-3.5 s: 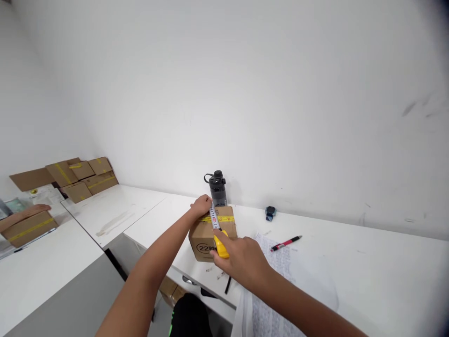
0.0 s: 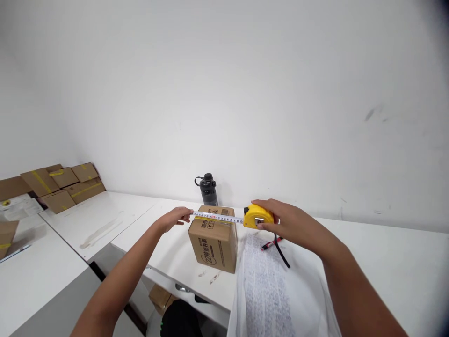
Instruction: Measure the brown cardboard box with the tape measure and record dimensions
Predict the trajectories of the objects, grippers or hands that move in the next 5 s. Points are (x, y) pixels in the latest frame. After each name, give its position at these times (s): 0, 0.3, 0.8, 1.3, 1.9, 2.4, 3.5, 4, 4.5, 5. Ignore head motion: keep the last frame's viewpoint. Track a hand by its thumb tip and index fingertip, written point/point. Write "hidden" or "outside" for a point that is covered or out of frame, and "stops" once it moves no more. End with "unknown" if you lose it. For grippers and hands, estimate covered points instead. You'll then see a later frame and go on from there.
yellow tape measure: (258, 217) (246, 221) (241, 221) (284, 255) (297, 280) (297, 283) (294, 284) stops
red and black pen: (271, 243) (271, 243) (271, 243) (271, 243) (301, 226) (296, 242) (304, 239) stops
left hand: (196, 209)/(191, 216) (203, 213)/(198, 219) (188, 211)/(188, 219) (273, 252)/(281, 250) (308, 299)/(294, 270) (297, 279)/(299, 267) (294, 272)/(307, 269) (298, 277)/(301, 270) stops
right hand: (260, 221)/(250, 206) (249, 224)/(240, 211) (248, 231)/(239, 208) (312, 258)/(295, 242) (294, 229)/(295, 230) (280, 235)/(283, 233) (286, 238)/(288, 244) stops

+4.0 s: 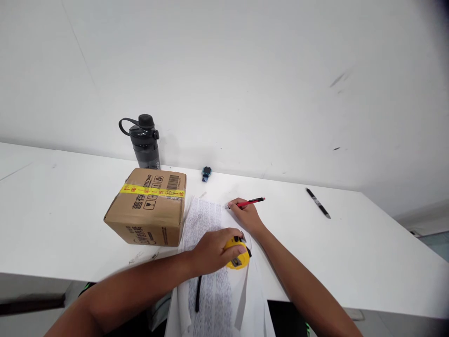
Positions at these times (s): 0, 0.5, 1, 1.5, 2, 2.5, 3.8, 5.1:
yellow tape measure: (237, 253) (236, 253) (237, 253) (237, 253) (238, 255) (239, 256) (197, 293) (116, 186)
brown cardboard box with yellow tape: (147, 207) (147, 207) (147, 207) (147, 207) (147, 207) (147, 207) (147, 207) (156, 216)
red and black pen: (247, 203) (245, 205) (245, 204) (245, 204) (245, 204) (232, 207) (206, 218) (206, 218)
left hand: (242, 249)/(243, 238) (243, 249)/(243, 239) (244, 250)/(243, 239) (244, 250)/(243, 239) (246, 256)/(246, 241) (243, 251)/(250, 235) (133, 255)/(150, 222) (125, 212)/(108, 188)
right hand: (229, 204)/(229, 208) (229, 204)/(228, 208) (228, 205)/(228, 210) (229, 205)/(230, 210) (229, 205)/(230, 211) (242, 202)/(238, 195) (204, 309)/(204, 250) (112, 200)/(102, 168)

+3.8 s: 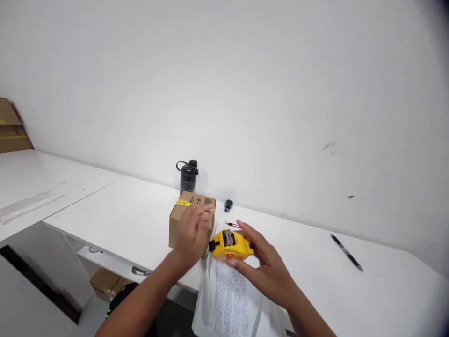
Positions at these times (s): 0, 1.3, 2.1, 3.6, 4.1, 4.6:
yellow tape measure: (231, 246) (184, 195) (223, 206) (184, 200) (225, 219) (196, 207)
brown cardboard box with yellow tape: (188, 215) (192, 229) (199, 223) (193, 237) (195, 232) (194, 237)
left hand: (207, 215)/(210, 208) (188, 210)/(173, 197) (181, 210)/(179, 202) stops
right hand: (234, 259)/(235, 223) (184, 201)/(181, 184) (222, 211)/(223, 196) (182, 205)/(186, 190) (224, 225)/(227, 209) (194, 214)/(196, 199)

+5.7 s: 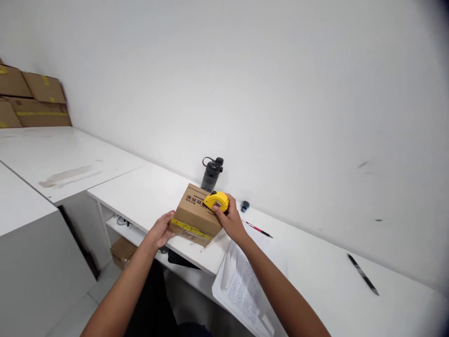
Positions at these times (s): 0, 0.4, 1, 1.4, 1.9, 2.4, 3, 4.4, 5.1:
yellow tape measure: (217, 202) (219, 197) (236, 192) (203, 206) (207, 205) (207, 208) (258, 224) (287, 225) (258, 231)
brown cardboard box with yellow tape: (196, 216) (201, 220) (216, 236) (219, 243) (221, 242) (220, 241) (211, 230) (196, 203) (196, 203)
left hand: (177, 212)/(179, 211) (181, 226)/(175, 210) (197, 213)/(191, 203) (200, 218)/(196, 206) (198, 218)/(196, 206) (197, 218)/(196, 206) (196, 215)/(197, 205) (238, 237)/(242, 230) (259, 233)/(257, 227)
right hand: (216, 206)/(222, 194) (217, 200)/(223, 190) (233, 194)/(240, 184) (204, 213)/(202, 193) (207, 212)/(210, 191) (209, 213)/(204, 198) (263, 229)/(255, 213) (285, 228)/(294, 226) (277, 229)/(272, 226)

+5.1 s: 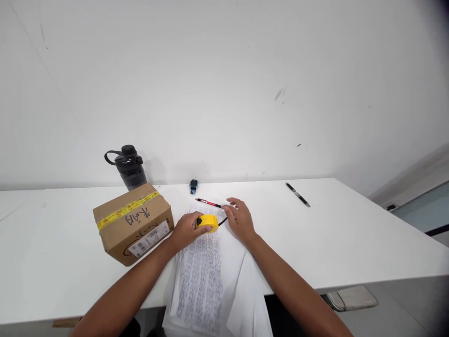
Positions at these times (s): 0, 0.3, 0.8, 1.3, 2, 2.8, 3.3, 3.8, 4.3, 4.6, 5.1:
yellow tape measure: (207, 223) (207, 222) (206, 223) (202, 213) (200, 214) (201, 215) stops
red and black pen: (210, 203) (211, 202) (247, 205) (237, 217) (236, 216) (244, 218) stops
left hand: (208, 226)/(206, 217) (209, 230)/(202, 210) (211, 230)/(203, 219) (206, 216)/(196, 219) (206, 218)/(196, 210) (204, 223)/(199, 218) (204, 221)/(197, 219) (205, 221)/(198, 219) (196, 222)/(209, 211) (200, 220)/(211, 210) (206, 227)/(207, 215)
right hand: (225, 209)/(220, 206) (226, 207)/(224, 208) (263, 197)/(259, 196) (242, 205)/(242, 205) (240, 206)/(239, 202) (226, 207)/(227, 217) (223, 211)/(225, 219) (223, 211)/(226, 220) stops

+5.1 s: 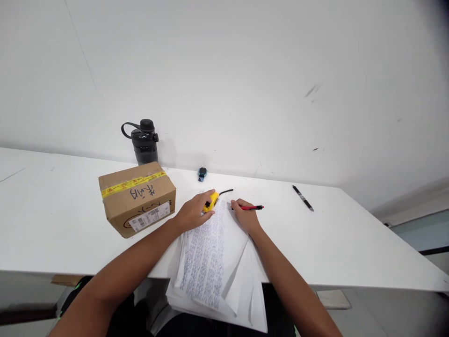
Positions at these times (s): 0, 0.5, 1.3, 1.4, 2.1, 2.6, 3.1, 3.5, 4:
red and black pen: (248, 208) (249, 206) (249, 208) (250, 208) (250, 208) (250, 208) (236, 200) (232, 197) hidden
left hand: (212, 212)/(215, 201) (212, 214)/(213, 205) (211, 216)/(210, 204) (211, 216)/(210, 204) (212, 210)/(215, 205) (209, 204)/(216, 197) (212, 210)/(214, 194) (212, 213)/(208, 192) (210, 218)/(214, 203)
right hand: (232, 201)/(233, 210) (234, 200)/(235, 210) (234, 199)/(234, 209) (234, 199)/(234, 208) (235, 196)/(235, 207) (236, 196)/(234, 206) (244, 202)/(244, 193) (240, 200)/(241, 189) (207, 200)/(206, 184)

